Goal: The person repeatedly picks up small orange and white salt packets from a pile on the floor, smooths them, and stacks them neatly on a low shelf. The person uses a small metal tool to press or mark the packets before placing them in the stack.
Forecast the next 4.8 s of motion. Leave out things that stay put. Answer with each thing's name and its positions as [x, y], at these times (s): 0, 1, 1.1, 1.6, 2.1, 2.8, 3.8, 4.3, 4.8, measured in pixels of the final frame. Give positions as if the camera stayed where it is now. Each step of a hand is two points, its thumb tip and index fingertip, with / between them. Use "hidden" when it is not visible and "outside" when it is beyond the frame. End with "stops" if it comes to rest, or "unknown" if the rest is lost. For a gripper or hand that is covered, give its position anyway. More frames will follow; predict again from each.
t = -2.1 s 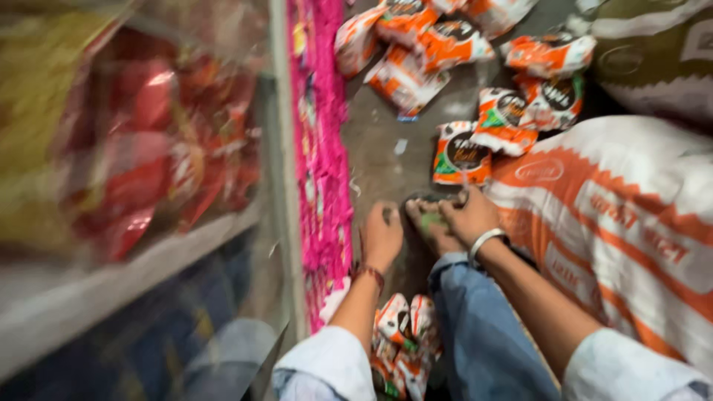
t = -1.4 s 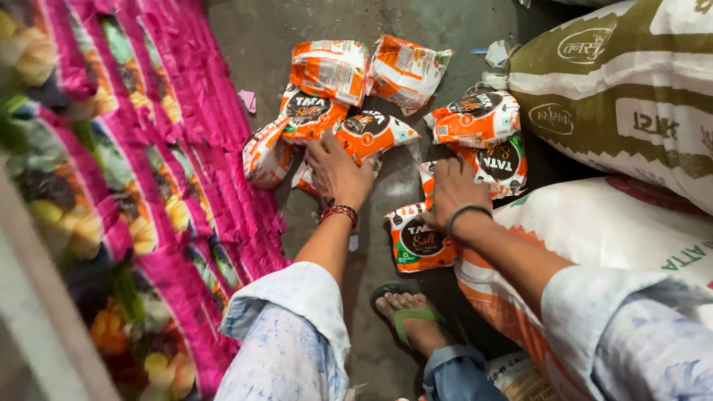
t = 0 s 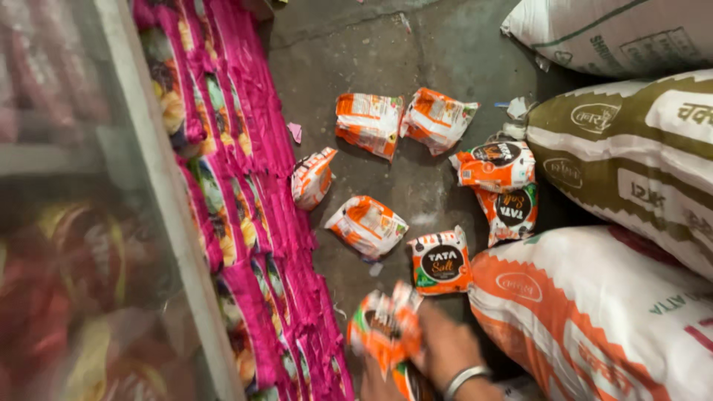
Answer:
orange and white salt packet: [313, 177] [313, 177] [313, 177] [313, 177] [313, 177] [313, 177] [313, 177] [313, 177] [317, 160]
orange and white salt packet: [369, 123] [377, 119] [377, 117] [358, 128] [354, 146] [369, 393] hidden hidden hidden
orange and white salt packet: [438, 119] [438, 119] [438, 119] [438, 119] [431, 125] outside hidden hidden hidden
orange and white salt packet: [367, 226] [367, 226] [367, 226] [367, 226] [367, 226] [367, 226] [393, 261] hidden hidden
orange and white salt packet: [495, 165] [493, 162] [494, 162] [496, 161] [498, 167] [417, 396] hidden hidden hidden
orange and white salt packet: [509, 212] [509, 212] [509, 212] [509, 212] [509, 212] [509, 212] [468, 233] hidden hidden
left hand: [385, 347]/[364, 325] [400, 145]/[378, 81] [418, 138]/[388, 82] [412, 121]/[413, 109] [406, 145]/[408, 136] outside [383, 256]/[379, 250] [389, 392]/[365, 376] [312, 140]/[298, 133]
right hand: [412, 340]/[419, 307] [487, 195]/[481, 170] [487, 191]/[484, 170] [486, 187]/[485, 174] [494, 187]/[487, 172] outside [456, 247]/[494, 226] [415, 395]/[423, 365] [431, 263]/[425, 233]

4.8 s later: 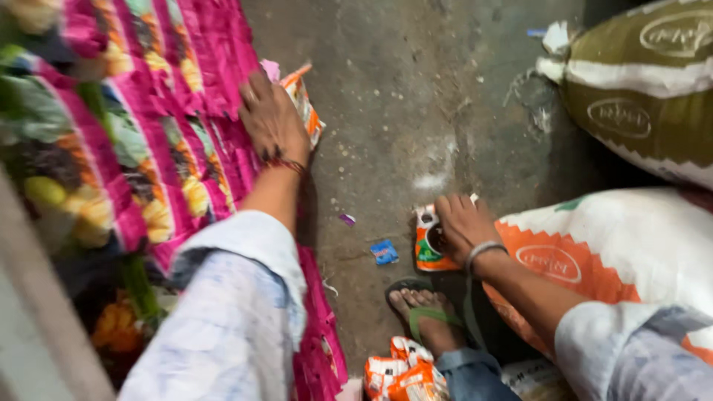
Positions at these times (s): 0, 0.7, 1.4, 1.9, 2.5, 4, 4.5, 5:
orange and white salt packet: [299, 107] [393, 297] outside outside outside outside outside outside
orange and white salt packet: [441, 236] [473, 264] hidden hidden outside outside outside outside
thin metal tool: hidden [511, 241] hidden hidden outside outside outside outside
left hand: [289, 77]/[270, 67] [388, 302]/[358, 295] unknown
right hand: [439, 234]/[432, 198] [474, 279]/[523, 259] unknown

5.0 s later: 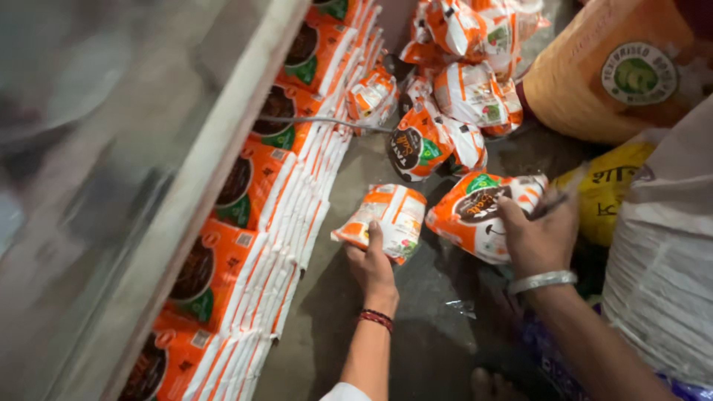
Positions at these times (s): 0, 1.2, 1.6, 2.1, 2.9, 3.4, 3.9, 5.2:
orange and white salt packet: [384, 221] [373, 278] [377, 284] [377, 283] [377, 283] [378, 282] [374, 276] [388, 283]
orange and white salt packet: [486, 213] [440, 248] stops
thin metal tool: [557, 198] [443, 263] [430, 278] [415, 294] [409, 298] [422, 289] [426, 280] hidden
left hand: [372, 225]/[360, 222] [410, 298]/[395, 281] [403, 293]/[357, 254] [389, 294]/[342, 257] [389, 294]/[341, 257] [388, 299]/[369, 263] [397, 299]/[394, 266] [384, 285]/[366, 254]
right hand: [503, 203]/[520, 205] [432, 245]/[433, 256] [399, 250]/[394, 266] [401, 276]/[399, 271] [392, 279]/[394, 274] [400, 261]/[396, 264] [403, 250]/[401, 253] [391, 308]/[393, 258]

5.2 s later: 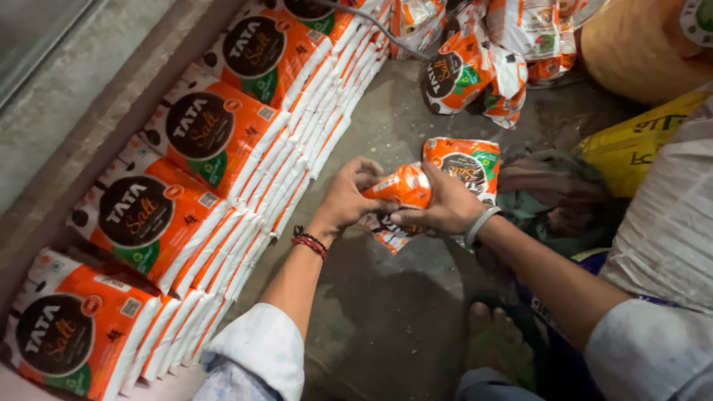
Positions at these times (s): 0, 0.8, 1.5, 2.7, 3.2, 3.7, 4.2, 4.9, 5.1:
orange and white salt packet: [397, 203] [385, 189] [378, 193] [371, 200] [379, 201] [369, 201] [367, 202] [377, 201] [380, 201]
left hand: [391, 206]/[379, 174] [368, 187]/[377, 180] [375, 196]/[344, 181] [384, 202]/[370, 170] [363, 175]/[342, 142] [335, 187]/[321, 161] [328, 184]/[313, 169] [361, 195]/[344, 204] [363, 184]/[356, 199]
right hand: [397, 221]/[407, 179] [398, 181]/[396, 168] [382, 162]/[400, 126] [389, 188]/[389, 148] [386, 203]/[380, 165] [363, 189]/[366, 154] [359, 224]/[340, 183] [389, 192]/[409, 178] [399, 178]/[406, 178]

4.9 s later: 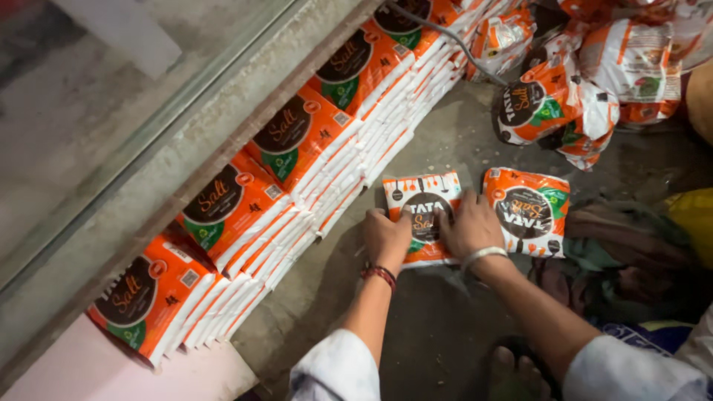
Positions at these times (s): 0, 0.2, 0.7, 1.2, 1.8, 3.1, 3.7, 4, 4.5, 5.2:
orange and white salt packet: [424, 218] [428, 219] [400, 208] hidden hidden hidden hidden hidden hidden hidden
orange and white salt packet: [526, 212] [526, 212] [526, 212] [526, 212] [526, 212] [518, 207] [427, 192] [408, 228] [397, 235] [393, 234]
thin metal tool: [480, 288] [480, 288] [480, 288] [480, 288] [480, 288] [480, 288] [480, 288] [471, 272] [456, 247] [437, 215]
left hand: [410, 209]/[390, 215] [414, 199]/[403, 213] [369, 199]/[354, 196] [155, 209]/[152, 194] [205, 198]/[203, 185] [428, 248]/[423, 244] [398, 209]/[410, 195] [385, 215]/[370, 211] [421, 249]/[398, 206] [408, 263]/[394, 217]
right hand: [440, 212]/[462, 202] [452, 200]/[458, 200] [421, 180]/[417, 164] [257, 180]/[243, 162] [259, 184]/[264, 180] [530, 186]/[574, 194] [467, 186]/[487, 189] [444, 267]/[463, 277] [479, 265]/[493, 262] [443, 206]/[450, 204]

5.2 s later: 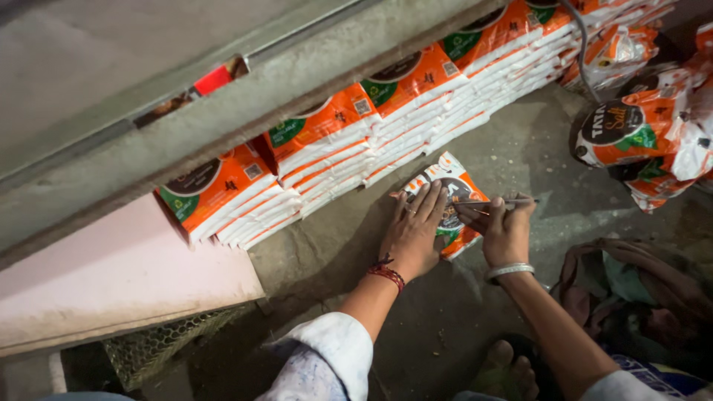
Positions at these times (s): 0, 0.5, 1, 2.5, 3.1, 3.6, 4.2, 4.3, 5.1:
orange and white salt packet: [443, 205] [441, 205] [439, 205] [445, 213] [455, 219] [446, 217] [444, 216] [442, 218] [455, 217]
thin metal tool: [490, 202] [489, 203] [480, 202] [545, 242] stops
left hand: [440, 239]/[444, 191] [436, 244]/[443, 191] [428, 234]/[443, 189] [438, 193]/[410, 188] [455, 176]/[453, 137] [454, 177]/[440, 135] [421, 189]/[396, 161] [427, 194]/[399, 167] [443, 204]/[425, 173]
right hand: [496, 196]/[503, 197] [491, 197]/[498, 198] [478, 201]/[490, 196] [461, 216]/[484, 219] [505, 176]/[519, 149] [441, 203]/[457, 169] [477, 172]/[509, 152] [441, 191]/[476, 155] [473, 204]/[500, 180]

